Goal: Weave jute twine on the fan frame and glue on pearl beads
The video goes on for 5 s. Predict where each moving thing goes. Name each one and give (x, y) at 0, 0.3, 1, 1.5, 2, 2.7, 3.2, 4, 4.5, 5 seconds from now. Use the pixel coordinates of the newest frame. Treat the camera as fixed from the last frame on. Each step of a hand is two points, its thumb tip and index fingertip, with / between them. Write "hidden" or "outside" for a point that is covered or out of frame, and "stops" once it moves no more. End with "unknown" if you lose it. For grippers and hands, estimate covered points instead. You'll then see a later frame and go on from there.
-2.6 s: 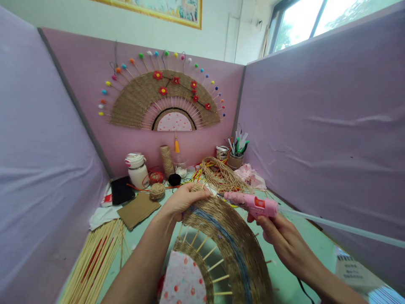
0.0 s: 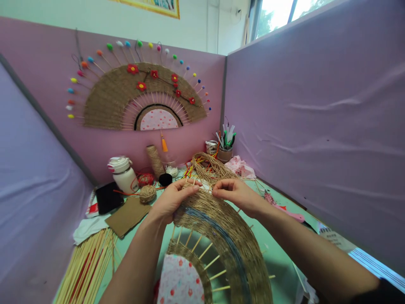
right hand: (212, 192)/(213, 197) (213, 193)/(215, 197) (214, 194)/(215, 197) (216, 183)/(214, 184) (214, 188)/(210, 184) (209, 192)/(210, 188) (207, 209)/(206, 206) (212, 188)/(210, 188) (211, 190)/(206, 193) (210, 190)/(206, 195)

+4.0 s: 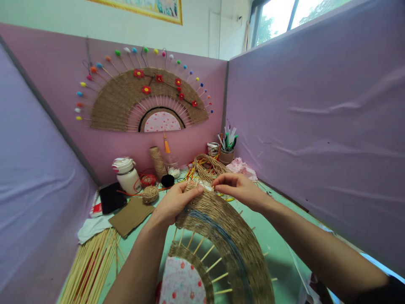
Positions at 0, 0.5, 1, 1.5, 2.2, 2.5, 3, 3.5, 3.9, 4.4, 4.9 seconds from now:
woven jute fan with blue stripe and red tassel: (215, 257) (214, 258) (215, 258) (214, 258) (215, 260) (218, 256) (225, 264) (218, 272) (199, 230) (173, 197) (173, 194)
left hand: (205, 188)/(206, 189) (205, 188)/(205, 189) (205, 188)/(205, 189) (205, 188)/(204, 189) (207, 194)/(205, 189) (195, 190)/(201, 187) (192, 263)/(194, 258) (180, 259)/(180, 249) (163, 237)/(161, 228) (164, 229)/(158, 224) (166, 230)/(160, 219)
right hand: (216, 188)/(213, 188) (215, 190)/(210, 193) (214, 190)/(210, 195) (213, 192)/(207, 193) (214, 205)/(218, 207) (214, 200)/(221, 203) (216, 196)/(220, 197) (214, 175)/(211, 177) (219, 173)/(215, 173) (228, 213)/(227, 207) (187, 237)/(184, 227)

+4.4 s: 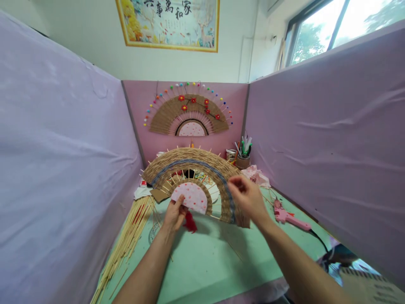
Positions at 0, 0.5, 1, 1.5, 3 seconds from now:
woven jute fan with blue stripe and red tassel: (193, 177) (193, 176) (197, 176) (192, 173) (217, 224)
left hand: (185, 195)/(182, 192) (186, 196)/(183, 190) (191, 199)/(192, 196) (188, 197)/(188, 194) (219, 263)/(219, 258)
right hand: (225, 186)/(226, 184) (198, 204)/(197, 200) (206, 196)/(204, 193) (198, 216)/(195, 218) (246, 240)/(238, 237)

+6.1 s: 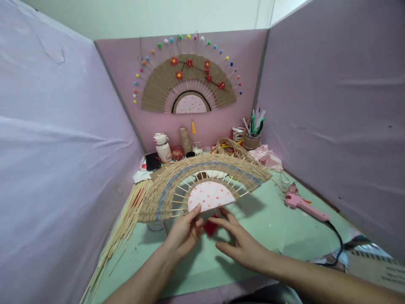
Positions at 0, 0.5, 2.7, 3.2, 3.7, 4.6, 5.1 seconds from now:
woven jute fan with blue stripe and red tassel: (204, 180) (204, 185) (206, 189) stops
clear plastic cup of pearl beads: (197, 149) (197, 149) (200, 146) (203, 139) (193, 228) (203, 233) (203, 233)
left hand: (201, 205)/(201, 210) (200, 211)/(199, 212) (198, 142)/(199, 144) (197, 144)/(195, 141) (196, 251)/(201, 240) unknown
right hand: (220, 244)/(209, 220) (221, 257)/(211, 237) unknown

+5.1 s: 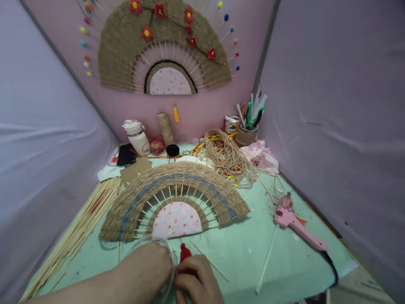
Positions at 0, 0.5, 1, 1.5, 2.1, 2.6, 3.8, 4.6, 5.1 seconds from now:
pink hot glue gun: (293, 222) (293, 222) (293, 222) (293, 222) (293, 222) (293, 222) hidden (178, 198) (169, 198)
small pearl bead: hidden hidden (140, 243) (131, 247) (133, 219) (135, 212) (138, 195) (138, 197) (125, 198)
right hand: (182, 288)/(174, 286) (185, 286)/(176, 286) (192, 283)/(184, 285) (136, 251)/(129, 251) (138, 288)/(119, 291) (213, 264)/(203, 250) unknown

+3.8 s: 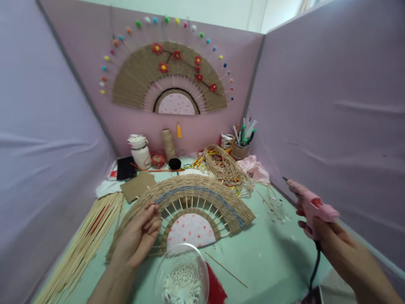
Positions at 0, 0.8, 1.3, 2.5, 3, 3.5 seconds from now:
pink hot glue gun: hidden (199, 206) (193, 205) (190, 208) (191, 211) hidden
small pearl bead: (156, 206) (156, 208) (145, 210) (147, 209) stops
left hand: (154, 207)/(153, 204) (155, 208)/(156, 208) (144, 209)/(146, 211) (146, 210)/(146, 208) (148, 208)/(152, 210) (148, 208)/(151, 210)

